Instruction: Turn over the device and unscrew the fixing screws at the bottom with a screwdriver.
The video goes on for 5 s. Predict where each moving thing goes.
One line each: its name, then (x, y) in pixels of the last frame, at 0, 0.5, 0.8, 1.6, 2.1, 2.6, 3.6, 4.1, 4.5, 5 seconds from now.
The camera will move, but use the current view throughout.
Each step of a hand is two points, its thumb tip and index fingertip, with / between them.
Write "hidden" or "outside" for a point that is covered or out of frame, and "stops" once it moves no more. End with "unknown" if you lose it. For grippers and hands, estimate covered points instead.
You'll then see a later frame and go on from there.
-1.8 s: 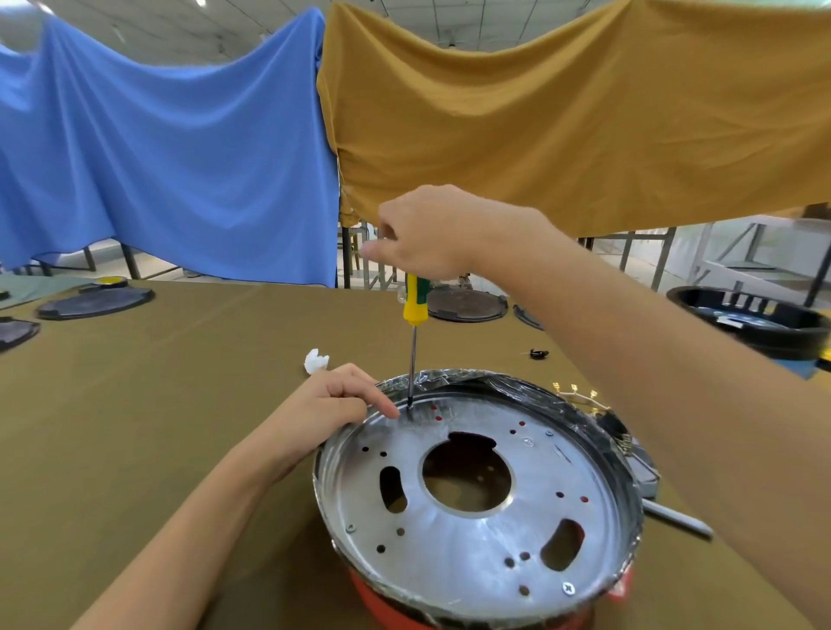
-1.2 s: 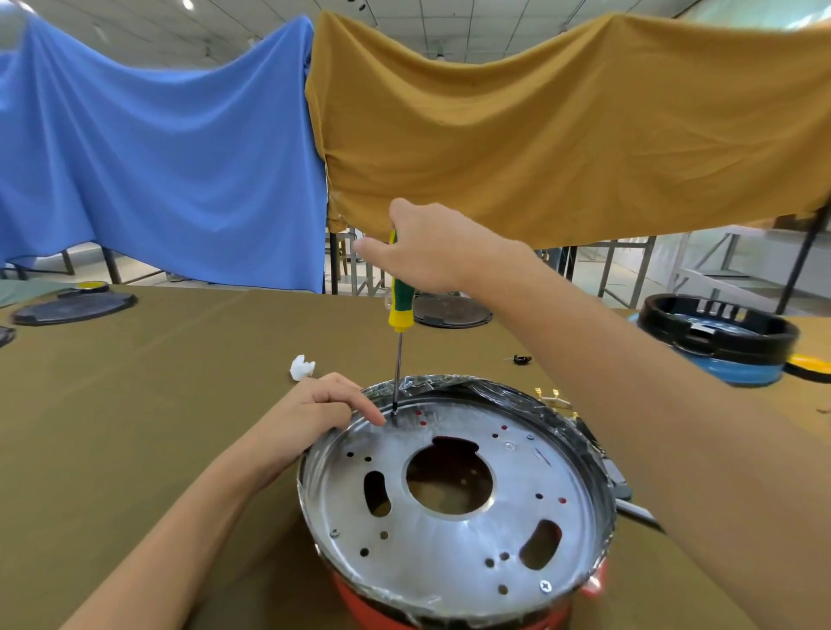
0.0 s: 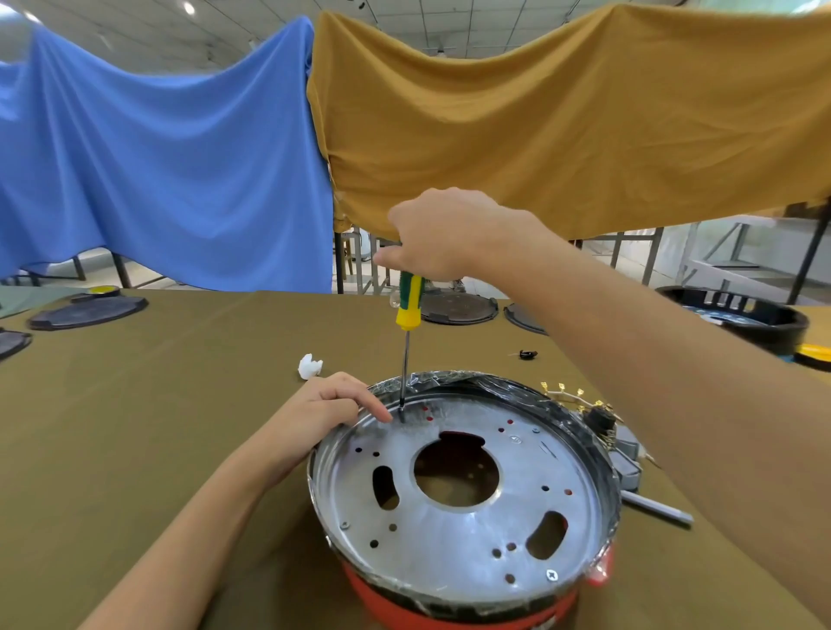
green and yellow screwdriver: (409, 317) (403, 319) (386, 324) (397, 322) (412, 317) stops
right hand: (379, 246)/(421, 248) (364, 244)/(408, 245) (368, 292)/(358, 271) (361, 257)/(389, 259) (375, 247)/(423, 245) (377, 251)/(420, 248) (381, 258)/(416, 252) (396, 265)/(394, 266) (395, 274)/(387, 256) (394, 269)/(391, 251)

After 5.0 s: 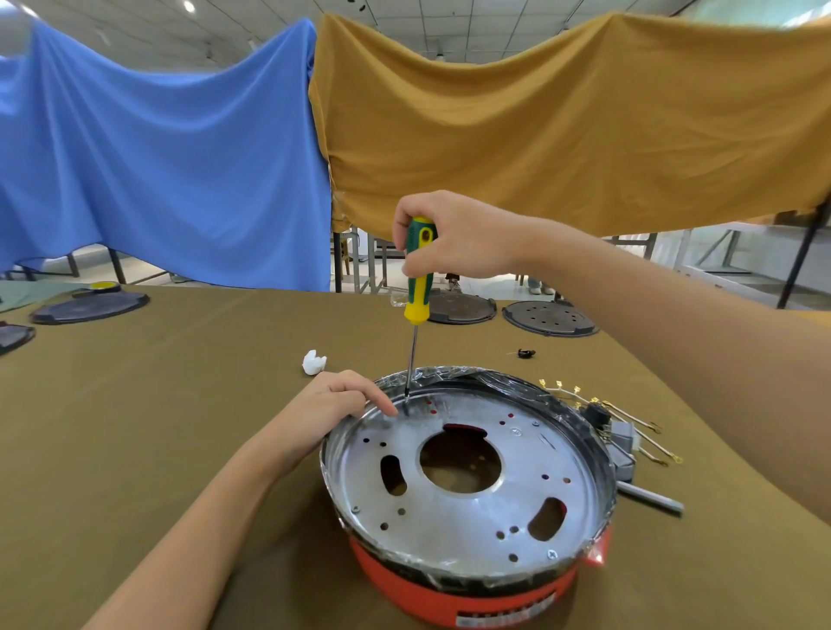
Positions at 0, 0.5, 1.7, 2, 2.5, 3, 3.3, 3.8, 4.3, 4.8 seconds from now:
green and yellow screwdriver: (417, 310) (463, 294) (506, 296) (523, 313) (526, 310) (581, 317) (645, 399) (663, 423) (639, 384) (600, 409)
round red cooker base with metal plate: (467, 487) (468, 485) (468, 485) (468, 485) (468, 485) (468, 485) (462, 486) (455, 487) (446, 458) (447, 466)
small silver screw: (406, 399) (382, 376) hidden hidden (504, 341) hidden hidden hidden hidden hidden
left hand: (356, 409)/(394, 417) (381, 396)/(382, 392) (337, 337)/(343, 324) (346, 336)/(361, 333) (482, 332)/(484, 357) (409, 373)/(413, 361) (384, 400)/(412, 368) (362, 403)/(392, 361) (345, 386)/(370, 347) (332, 400)/(369, 362)
right hand: (403, 266)/(400, 249) (474, 246)/(487, 241) (546, 308)/(531, 313) (520, 339)/(493, 318) (480, 349)/(501, 315) (540, 334)/(551, 323) (625, 442)/(628, 416) (652, 471)/(648, 444) (602, 388)/(593, 399) (564, 425)/(566, 422)

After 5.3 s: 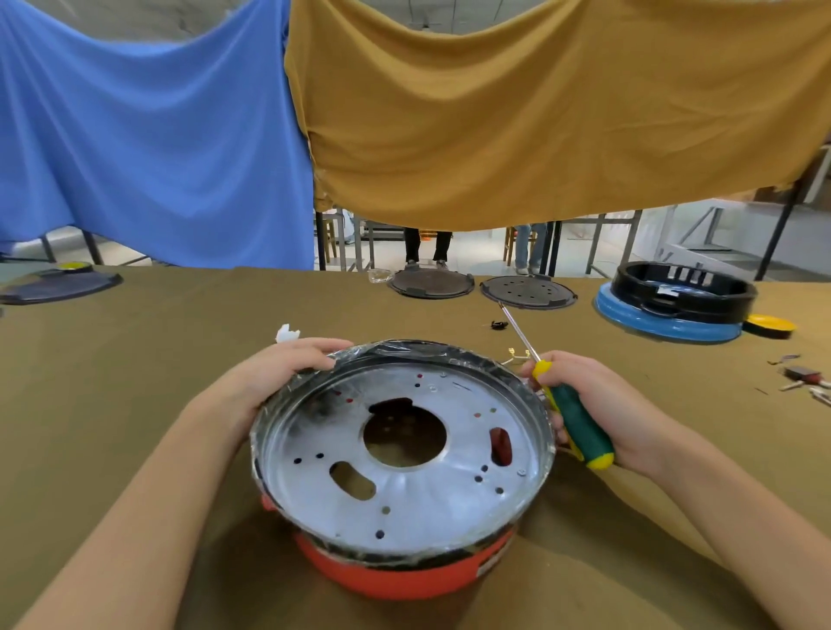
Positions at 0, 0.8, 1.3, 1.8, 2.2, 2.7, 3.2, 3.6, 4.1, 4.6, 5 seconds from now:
green and yellow screwdriver: (544, 372) (516, 320) (457, 245) (438, 252) (414, 275) (406, 280) (406, 279) (394, 277) (379, 275) (386, 279) (389, 277)
round red cooker base with metal plate: (403, 459) (400, 457) (386, 407) (406, 433) stops
small silver screw: (440, 375) (440, 375) (440, 375) (440, 375) (440, 375) (371, 337) (361, 338) (362, 338) (362, 341) (364, 342) (368, 345)
left hand: (330, 370)/(359, 352) (332, 366)/(350, 346) (295, 352)/(309, 312) (311, 363)/(330, 349) (315, 382)/(356, 336) stops
right hand: (534, 382)/(515, 382) (548, 340)/(527, 317) (501, 193)/(510, 201) (446, 177)/(466, 160) (409, 209)/(425, 187) (396, 221)/(412, 195) (397, 217)/(413, 193) (376, 217)/(385, 191) (338, 226)/(370, 204) (371, 238)/(365, 232) (355, 222)/(383, 221)

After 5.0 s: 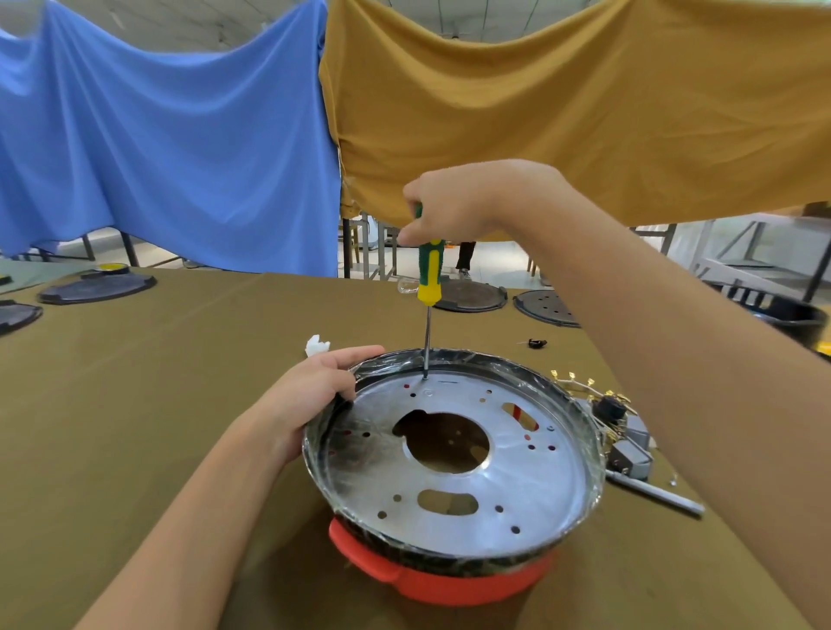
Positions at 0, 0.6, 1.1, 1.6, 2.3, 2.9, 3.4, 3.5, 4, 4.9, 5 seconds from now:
right hand: (398, 234)/(426, 233) (404, 238)/(429, 230) (410, 218)/(456, 234) (398, 235)/(444, 231) (413, 244)/(429, 235) (437, 259)/(416, 253) (434, 258)/(416, 246) (416, 260)/(403, 241) (424, 262)/(408, 249) (418, 237)/(425, 238) (434, 249)/(404, 242)

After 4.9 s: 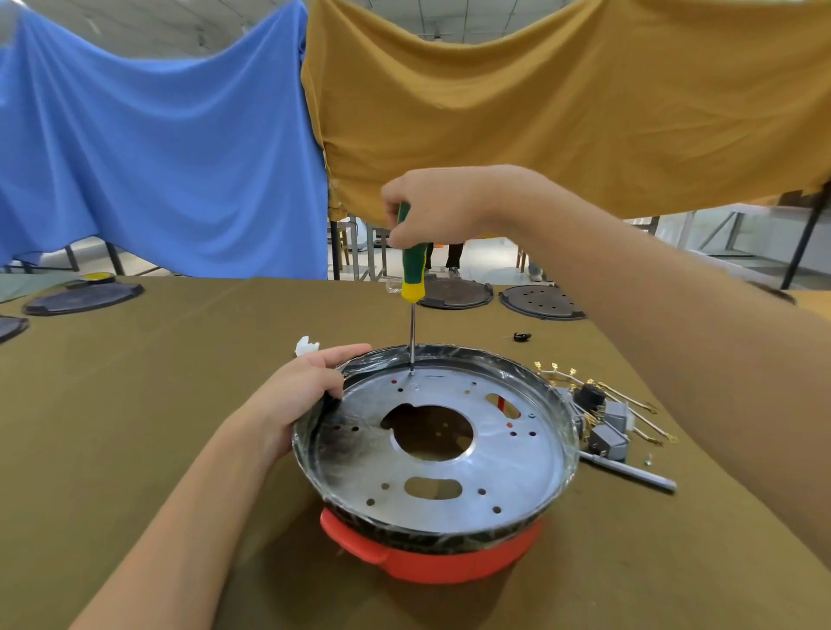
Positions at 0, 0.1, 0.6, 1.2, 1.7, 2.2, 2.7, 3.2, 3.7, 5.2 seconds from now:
green and yellow screwdriver: (413, 291) (410, 293) (412, 290) (409, 296) (411, 294) (421, 291) (423, 290) (426, 291) (428, 290) (442, 283)
right hand: (398, 237)/(406, 238) (414, 248)/(385, 242) (414, 245)/(396, 249) (409, 262)/(384, 252) (418, 260)/(383, 243) (428, 243)/(402, 232) (430, 255)/(404, 231) (423, 256)/(410, 237) (404, 247)/(420, 235) (447, 248)/(441, 220)

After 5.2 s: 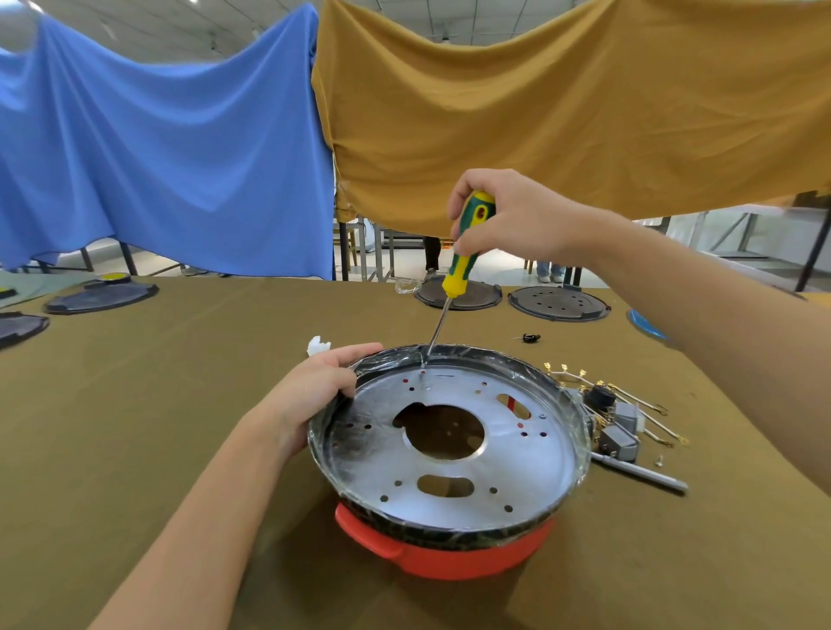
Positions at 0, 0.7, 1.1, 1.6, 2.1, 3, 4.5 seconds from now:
green and yellow screwdriver: (454, 284) (476, 313) (477, 324) (472, 323) (472, 318) (477, 313) (466, 298)
small silver screw: (426, 360) (370, 334) (374, 343) (368, 340) (366, 339) hidden hidden
left hand: (346, 400)/(387, 353) (380, 350)/(382, 346) (374, 340)/(379, 350) (364, 341)/(369, 352) (360, 340)/(365, 352) (335, 329)/(344, 339) (399, 349)/(399, 359)
right hand: (459, 250)/(453, 223) (508, 289)/(517, 287) (511, 300)/(519, 297) (512, 299)/(525, 293) (514, 292)/(528, 288) (525, 288)/(539, 280) (420, 359)/(449, 349)

